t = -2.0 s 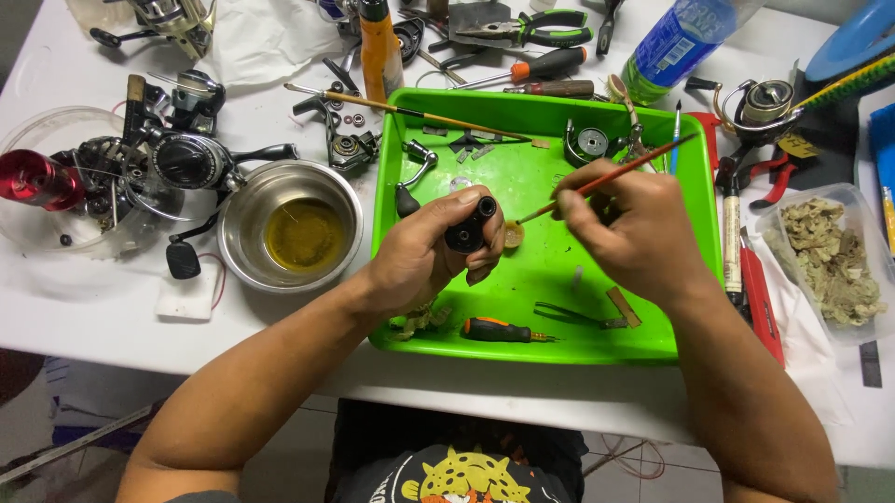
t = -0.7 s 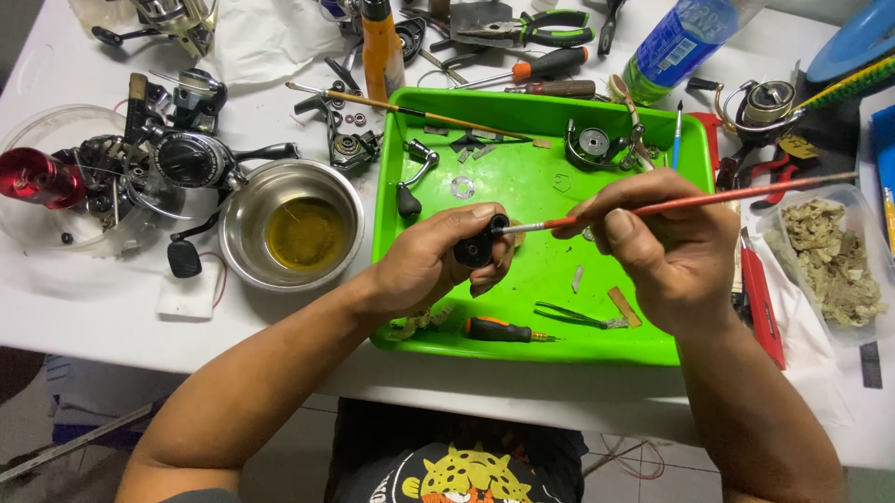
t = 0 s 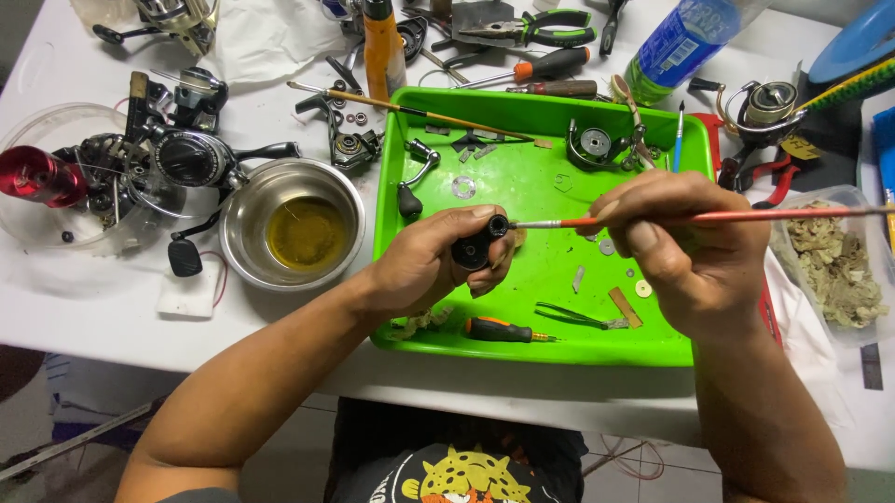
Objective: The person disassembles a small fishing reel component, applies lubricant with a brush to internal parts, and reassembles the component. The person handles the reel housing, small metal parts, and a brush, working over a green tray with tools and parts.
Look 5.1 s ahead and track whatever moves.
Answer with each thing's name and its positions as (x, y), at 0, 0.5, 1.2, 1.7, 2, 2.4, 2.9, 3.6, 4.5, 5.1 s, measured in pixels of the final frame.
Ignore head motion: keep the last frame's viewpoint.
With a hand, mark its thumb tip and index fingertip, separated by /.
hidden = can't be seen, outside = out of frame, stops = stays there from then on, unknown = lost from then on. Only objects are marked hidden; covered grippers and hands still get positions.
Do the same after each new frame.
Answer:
red-handled paintbrush: (699, 218) (692, 183) (677, 201) (688, 204) (699, 201) (701, 208) (614, 141) (591, 192) (566, 263) (572, 285)
black reel housing: (477, 245) (479, 250) (480, 253) (481, 253) (480, 254) (481, 252) (471, 225) (437, 190) (449, 195) (449, 192)
left hand: (492, 213)/(494, 248) (495, 216)/(494, 264) (495, 220)/(507, 254) (497, 221)/(497, 266) (496, 220)/(510, 258) (494, 219)/(510, 251) (475, 192)/(493, 230) (431, 161)/(454, 189) (443, 161)/(476, 188) (447, 162)/(471, 191)
right hand: (637, 224)/(613, 215) (630, 191)/(610, 194) (611, 209)/(593, 209) (615, 209)/(598, 207) (632, 204)/(612, 202) (623, 210)/(605, 211) (642, 210)/(602, 142) (589, 218)/(597, 155) (572, 271)/(566, 260) (644, 221)/(652, 211)

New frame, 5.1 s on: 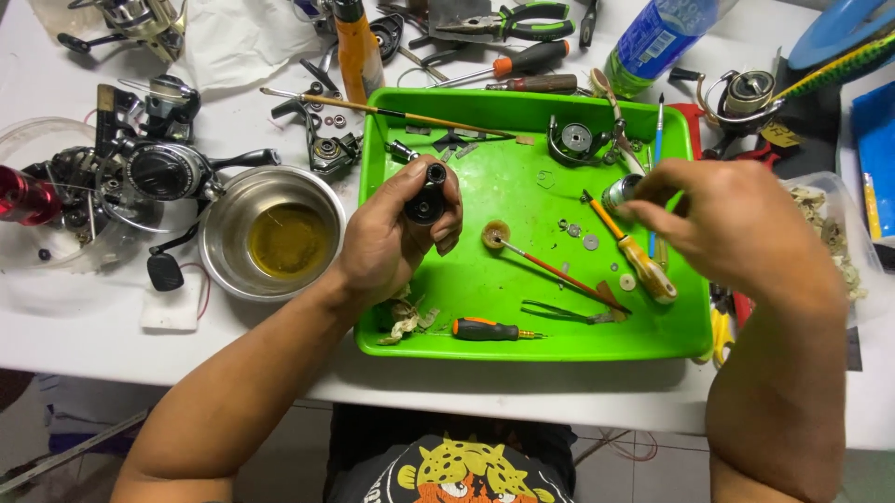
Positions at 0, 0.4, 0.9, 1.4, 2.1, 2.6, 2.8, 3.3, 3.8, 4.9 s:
black reel housing: (427, 197) (425, 191) (422, 186) (404, 180) (401, 191) (399, 189) (400, 189) (403, 188) (396, 185) (395, 186)
silver and black reel spool: (622, 193) (622, 193) (622, 193) (622, 193) (647, 199) (674, 198) (636, 222) (607, 239) (530, 151) (498, 156)
left hand: (423, 167)/(449, 195) (420, 160)/(449, 188) (418, 154)/(447, 185) (397, 147)/(428, 179) (395, 156)/(429, 190) (392, 155)/(425, 184) (394, 155)/(427, 185) (396, 153)/(429, 188) (389, 151)/(422, 181) (386, 152)/(420, 183)
right hand: (624, 217)/(632, 205) (659, 233)/(675, 220) (645, 244)/(668, 246) (634, 275)/(651, 271) (659, 220)/(660, 177) (691, 221)/(689, 168) (636, 249)/(648, 190) (597, 275)/(607, 214) (518, 170)/(521, 119) (621, 272)/(654, 272)

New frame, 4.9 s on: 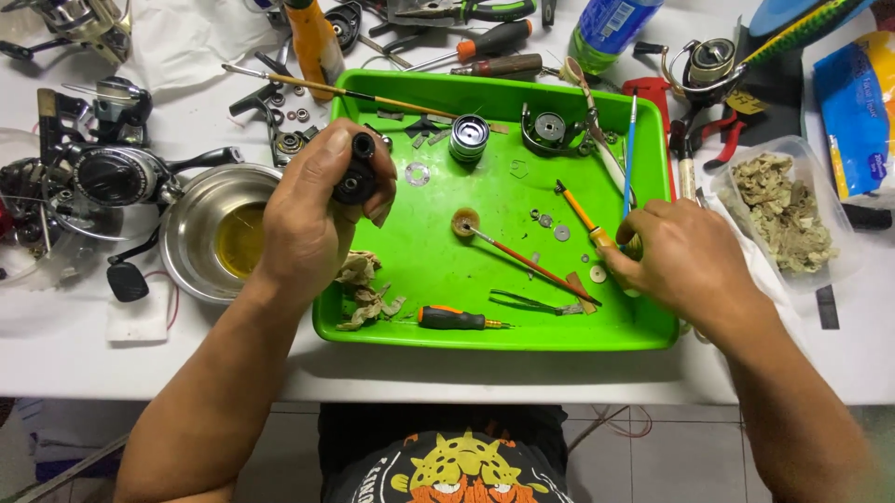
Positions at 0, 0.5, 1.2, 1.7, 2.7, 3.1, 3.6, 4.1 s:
black reel housing: (355, 172) (348, 171) (350, 172) (347, 171) (417, 222) (420, 230) (407, 211) (409, 215)
yellow-handled screwdriver: (604, 245) (617, 244) (615, 261) stops
small metal bearing: (559, 184) (559, 184) (559, 184) (587, 187) (462, 200) (455, 205) (485, 210) (479, 209)
left hand: (342, 137)/(382, 167) (335, 134)/(374, 168) (337, 135)/(376, 168) (338, 137)/(379, 169) (428, 188)/(456, 224) (434, 197)/(458, 231) (416, 176)/(454, 206) (424, 178)/(459, 207)
right hand: (599, 249)/(632, 246) (609, 250)/(647, 253) (611, 244)/(643, 251) (601, 195)/(609, 177) (485, 206)/(483, 191) (472, 205)/(479, 197) (501, 221)/(499, 203) (430, 212)/(444, 167)

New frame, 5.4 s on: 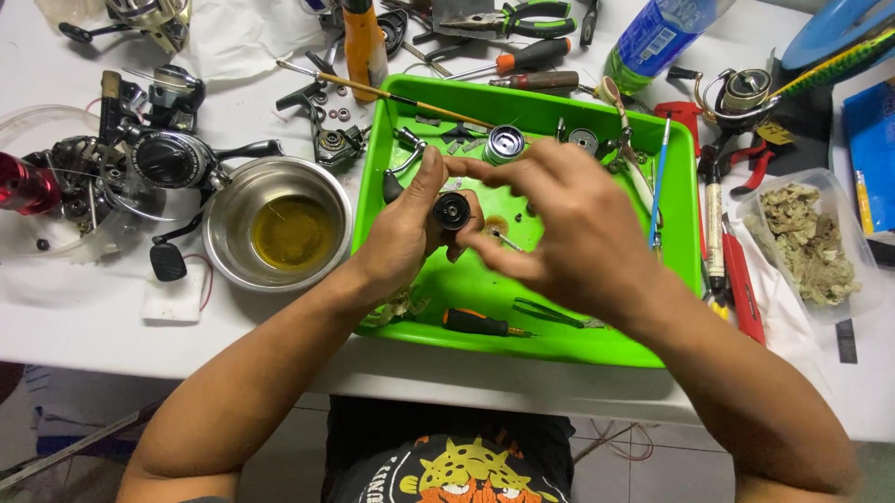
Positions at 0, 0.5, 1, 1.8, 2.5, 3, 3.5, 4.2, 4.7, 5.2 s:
black reel housing: (450, 212) (471, 178) (450, 220) stops
small black bushing: hidden hidden hidden (537, 208) (506, 214) (520, 204) (540, 206) stops
left hand: (431, 150)/(490, 176) (409, 150)/(435, 129) (383, 137)/(412, 183) (475, 184)/(477, 185) (496, 220)/(505, 210) (499, 217)/(507, 198) (486, 202)/(477, 205) (506, 220)/(514, 209) (506, 233)/(513, 213) (508, 239)/(507, 217)
right hand: (464, 244)/(487, 170) (463, 196)/(483, 162) (453, 237)/(460, 206) (543, 216)/(543, 197) (517, 231)/(518, 186) (517, 221)/(521, 201) (540, 220)/(534, 195) (517, 223)/(514, 210) (531, 220)/(534, 203) (553, 261)/(560, 254)

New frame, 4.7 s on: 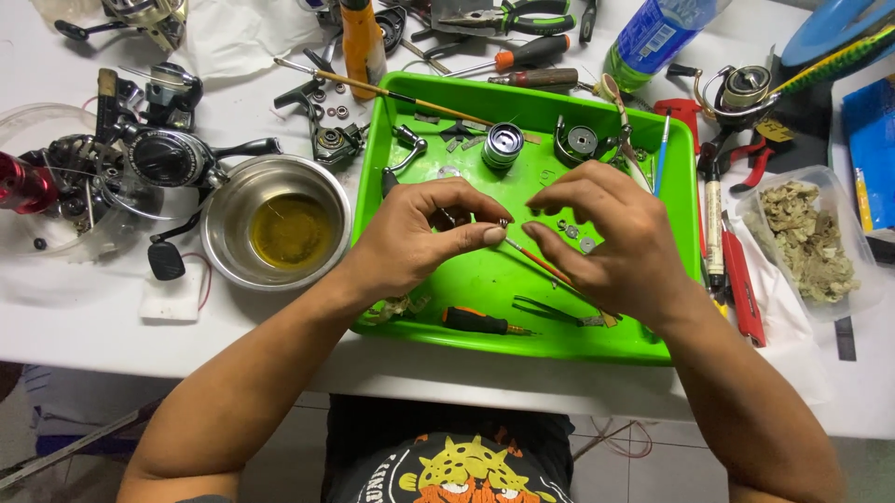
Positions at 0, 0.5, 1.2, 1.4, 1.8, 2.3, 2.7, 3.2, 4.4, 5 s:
red-handled paintbrush: (557, 274) (557, 274) (557, 274) (557, 274) (557, 270) (555, 266) (543, 261) (564, 254) (584, 197) (582, 199)
small metal bearing: (503, 222) (501, 222) (501, 218) (503, 219) (504, 222) (500, 217) (492, 216) (486, 203) (499, 189) (504, 197)
dark metal tweezers: (548, 310) (548, 310) (548, 310) (548, 310) (567, 266) (558, 247) (510, 301) (521, 304) stops
left hand: (502, 232)/(510, 211) (505, 238)/(503, 216) (499, 224)/(509, 204) (501, 224)/(512, 206) (504, 225)/(515, 206) (498, 220)/(508, 205) (499, 230)/(494, 212) (492, 216)/(483, 200) (502, 201)/(495, 186) (502, 202)/(505, 187)
right hand: (527, 219)/(530, 201) (550, 259)/(557, 252) (549, 300)/(554, 282) (545, 318)/(546, 296) (554, 284)/(552, 262) (544, 259)/(538, 239) (517, 312)/(525, 296) (561, 262)/(565, 253) (546, 207)/(531, 202) (543, 210)/(527, 207)

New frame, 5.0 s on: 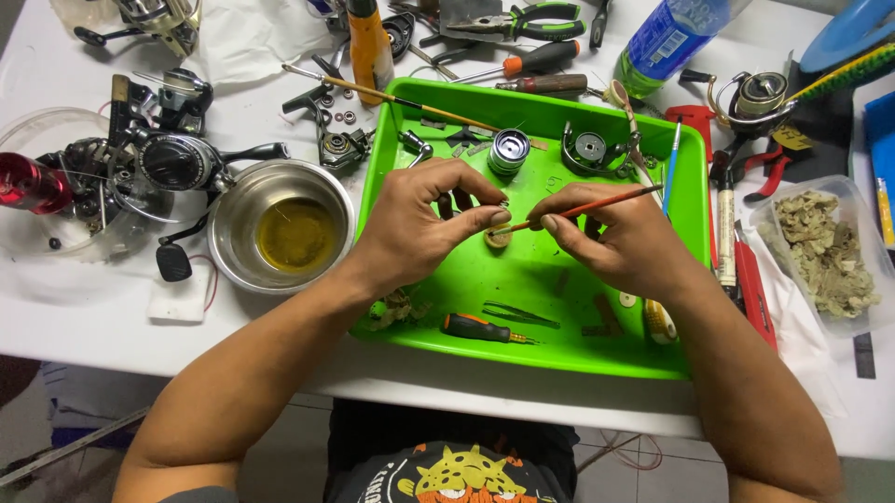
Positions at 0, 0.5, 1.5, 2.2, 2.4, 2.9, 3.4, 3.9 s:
red-handled paintbrush: (579, 210) (706, 203) (700, 220) (702, 223) (703, 227) (702, 232) stops
small metal bearing: (506, 204) (510, 213) (515, 222) stops
left hand: (503, 209)/(506, 195) (517, 226)/(503, 216) stops
right hand: (545, 218)/(530, 214) (672, 195)/(652, 197) (653, 221)/(623, 214) (650, 219)/(621, 217) (646, 221)/(619, 218) (652, 224)/(626, 220) (645, 225)/(618, 225) (641, 226)/(616, 229)

